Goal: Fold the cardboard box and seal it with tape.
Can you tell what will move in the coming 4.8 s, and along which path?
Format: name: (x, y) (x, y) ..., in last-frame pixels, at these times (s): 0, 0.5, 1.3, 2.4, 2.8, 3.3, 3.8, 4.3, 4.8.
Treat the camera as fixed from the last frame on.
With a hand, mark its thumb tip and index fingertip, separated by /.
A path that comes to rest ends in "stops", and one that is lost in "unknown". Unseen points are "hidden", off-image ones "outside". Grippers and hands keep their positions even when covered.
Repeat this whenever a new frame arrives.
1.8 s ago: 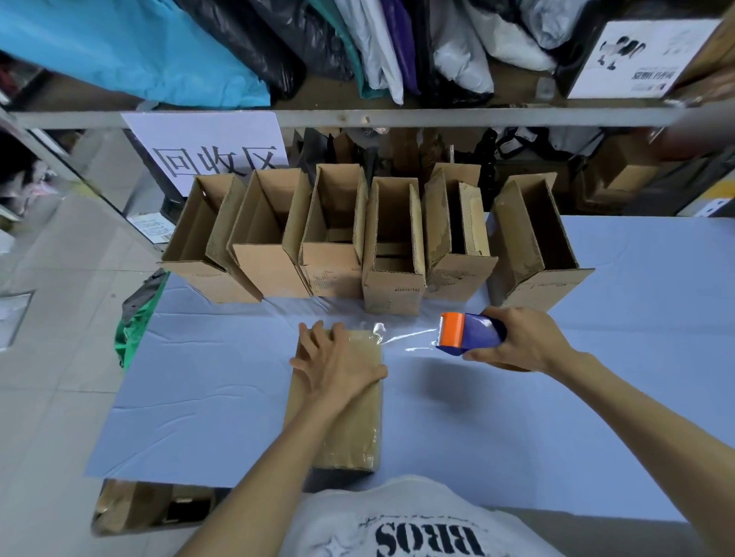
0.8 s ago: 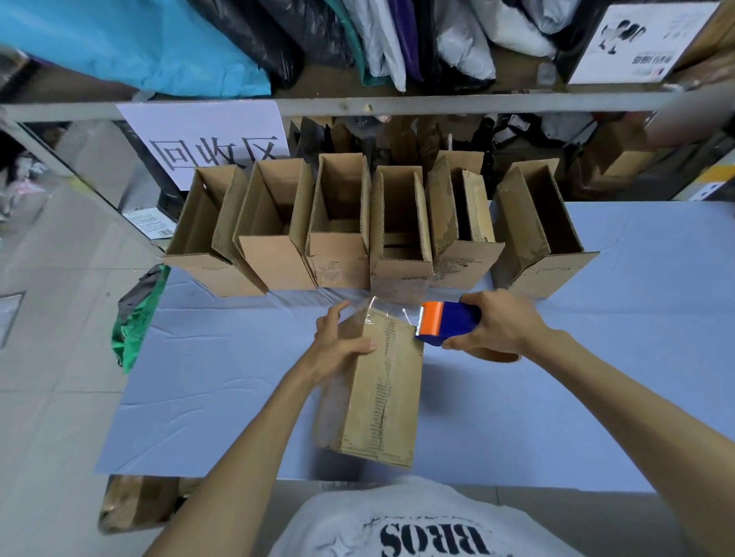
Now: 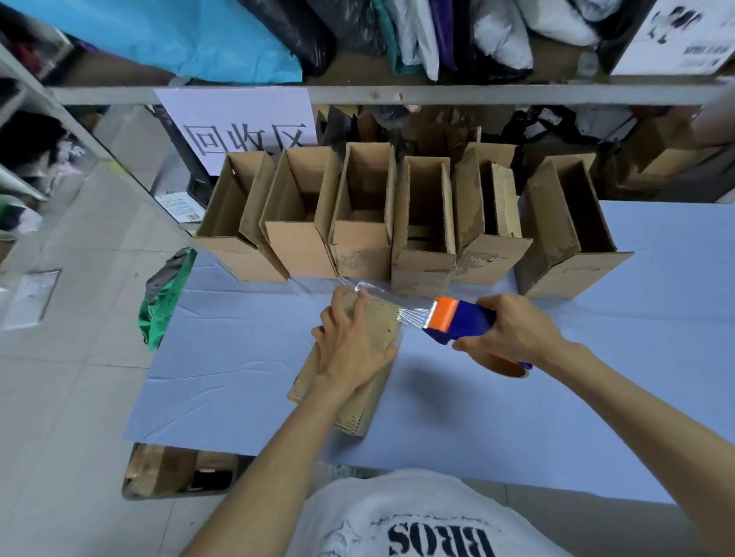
closed brown cardboard box: (349, 365) (353, 367) (350, 365) (385, 348) (382, 354) (382, 357) (383, 356) (384, 359) (377, 360)
orange and blue tape dispenser: (471, 328) (446, 315) (447, 326) (459, 344) stops
left hand: (399, 337)/(363, 287) (401, 355)/(370, 299) (402, 344)/(365, 296) (360, 306)/(357, 292) (353, 304)/(352, 303) (348, 305)/(344, 311) (350, 299)/(342, 309) (351, 306)/(337, 293) (330, 300)/(339, 291)
right hand: (451, 343)/(470, 309) (438, 329)/(441, 300) (458, 332)/(466, 318) (411, 306)/(414, 297) (400, 318)/(408, 306) (405, 308)/(415, 315) (402, 301)/(413, 300) (379, 301)/(390, 295) (394, 295)/(394, 296)

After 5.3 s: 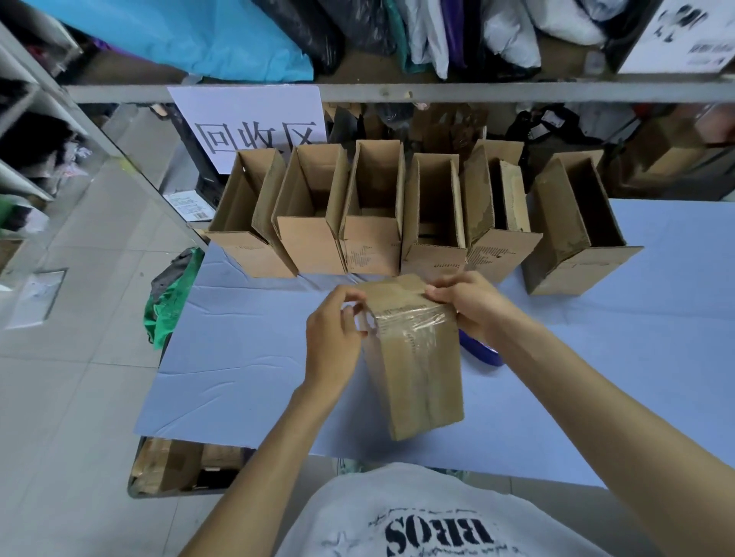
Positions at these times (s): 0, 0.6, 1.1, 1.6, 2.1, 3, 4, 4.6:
closed brown cardboard box: (413, 356) (393, 345) (406, 329) (378, 331) (383, 334) (388, 349) (364, 354) (364, 354)
orange and blue tape dispenser: (482, 345) (482, 345) (482, 345) (482, 345) (482, 345) (496, 326) (496, 294) (479, 312)
left hand: (344, 308)/(366, 298) (364, 290)/(366, 283) (352, 293)/(359, 283) (343, 319)/(349, 315) (330, 302)/(330, 303) (429, 352)/(376, 295) (426, 325)/(449, 288) (409, 300)/(417, 300)
right hand: (425, 289)/(418, 291) (391, 291)/(389, 275) (432, 271)/(431, 270) (424, 284)/(436, 258) (396, 313)/(394, 279) (462, 333)/(457, 329) (484, 325)/(489, 310) (462, 341)/(459, 299)

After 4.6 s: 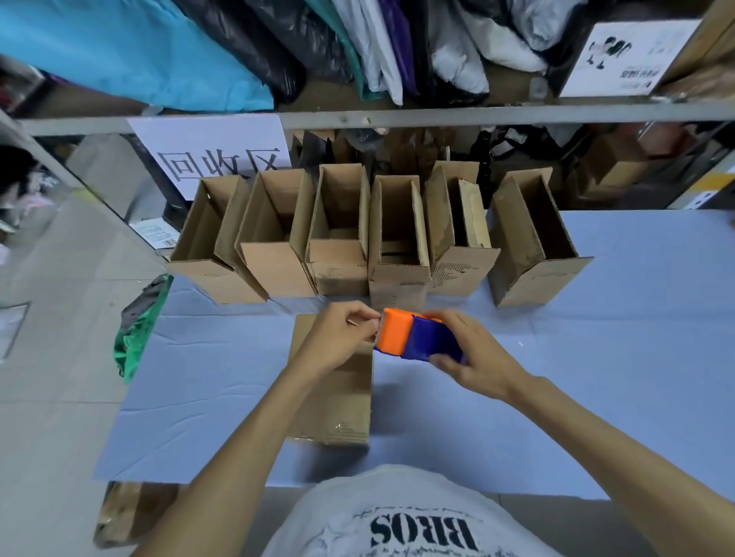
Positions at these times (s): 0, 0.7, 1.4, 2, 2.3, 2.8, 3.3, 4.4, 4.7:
closed brown cardboard box: (332, 380) (332, 380) (332, 380) (332, 380) (332, 380) (336, 377) (332, 383) (362, 379) (351, 376)
orange and blue tape dispenser: (423, 336) (415, 309) (461, 310) (460, 303) (457, 302) (455, 305) (457, 313) (439, 313) (407, 310)
left hand: (374, 321)/(381, 321) (366, 307)/(370, 317) (359, 319)/(354, 316) (362, 311)/(356, 307) (360, 312)/(356, 308) (359, 311)/(354, 298) (380, 347)/(329, 308) (370, 329)/(346, 304) (380, 346)/(349, 299)
right hand: (427, 360)/(423, 318) (401, 339)/(413, 296) (451, 335)/(460, 295) (450, 326)/(459, 289) (448, 325)/(458, 292) (445, 329)/(456, 296) (444, 333)/(456, 296) (418, 329)/(434, 297) (383, 322)/(406, 291)

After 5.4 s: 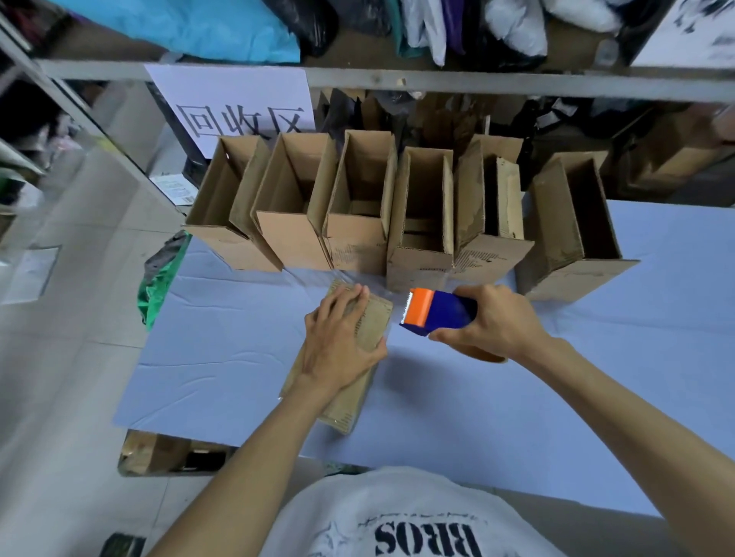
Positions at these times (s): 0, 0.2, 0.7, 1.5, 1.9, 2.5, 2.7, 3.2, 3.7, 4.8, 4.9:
closed brown cardboard box: (341, 359) (341, 359) (341, 359) (342, 357) (350, 358) (364, 341) (365, 343) (359, 345) (361, 343) (364, 339) (364, 338)
orange and blue tape dispenser: (448, 318) (448, 320) (445, 321) (473, 333) (487, 337) stops
left hand: (385, 336)/(364, 285) (385, 336)/(365, 283) (383, 337)/(364, 287) (386, 337)/(333, 286) (398, 333)/(324, 273) (354, 317)/(331, 288) (352, 321)/(331, 287) (340, 304)/(336, 294) (336, 300)/(325, 305) (347, 291)/(336, 273) (346, 287)/(333, 272)
right hand: (430, 332)/(448, 293) (431, 335)/(451, 296) (422, 334)/(450, 304) (478, 363)/(476, 333) (397, 314)/(403, 318) (392, 321)/(410, 313) (396, 319)/(411, 302) (381, 316)/(391, 307) (386, 312)/(399, 307) (363, 289)/(384, 282) (365, 290)/(387, 276)

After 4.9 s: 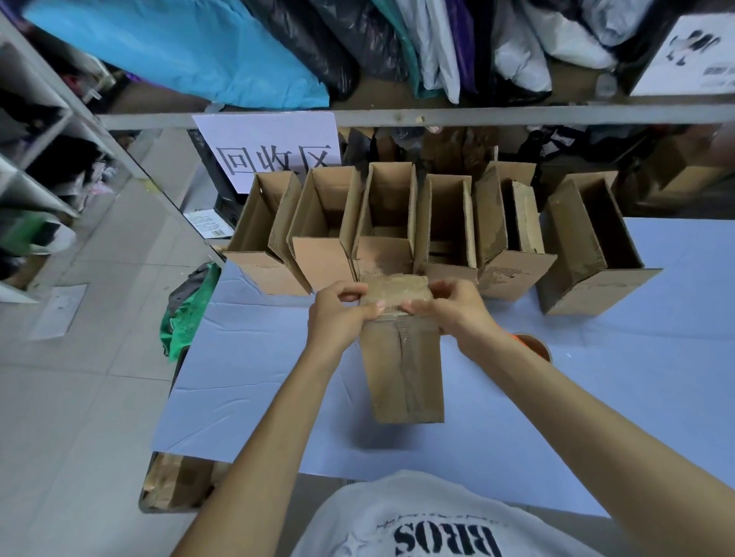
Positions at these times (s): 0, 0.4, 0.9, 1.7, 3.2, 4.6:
closed brown cardboard box: (402, 349) (401, 349) (399, 347) (402, 351) outside (684, 247)
left hand: (383, 302)/(369, 288) (372, 292)/(371, 287) (373, 287)/(365, 278) (376, 291)/(364, 298) outside (648, 234)/(611, 218)
right hand: (401, 304)/(419, 291) (422, 296)/(425, 291) (410, 280)/(423, 290) (412, 357)/(416, 294) outside (734, 250)/(731, 233)

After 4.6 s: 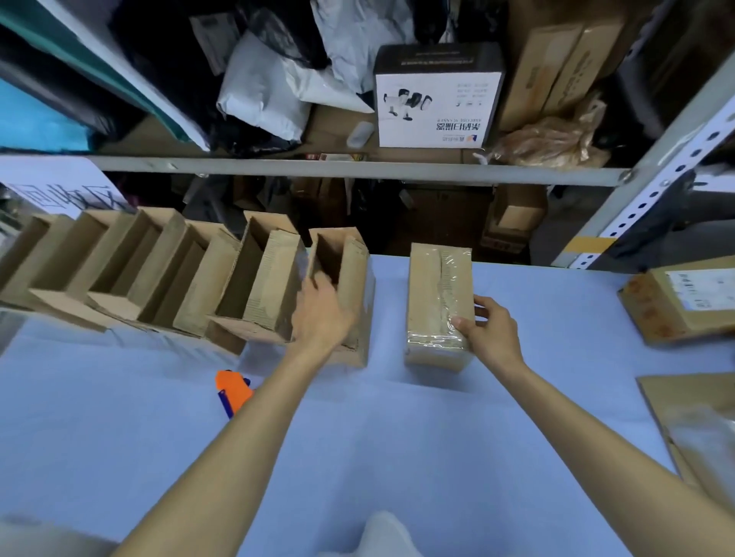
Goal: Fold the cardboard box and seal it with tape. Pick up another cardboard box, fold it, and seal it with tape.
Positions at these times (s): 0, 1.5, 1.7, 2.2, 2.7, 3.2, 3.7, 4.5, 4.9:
brown cardboard box with open flaps: (340, 296) (260, 512) (246, 517) (170, 490) (132, 439) (131, 423) (129, 410) (130, 408) (119, 410)
left hand: (352, 303)/(326, 282) (169, 526)/(175, 493) (153, 507)/(154, 483) (89, 459)/(83, 446) (54, 449)/(37, 393) (53, 435)/(36, 380) (50, 412)/(43, 371) (53, 403)/(55, 375) (50, 398)/(48, 390)
right hand: (454, 318)/(466, 297) (321, 511)/(317, 498) (300, 541)/(295, 481) (194, 505)/(204, 471) (134, 461)/(158, 414) (136, 437)/(150, 397) (131, 419)/(154, 384) (131, 414)/(140, 389) (94, 406)/(121, 398)

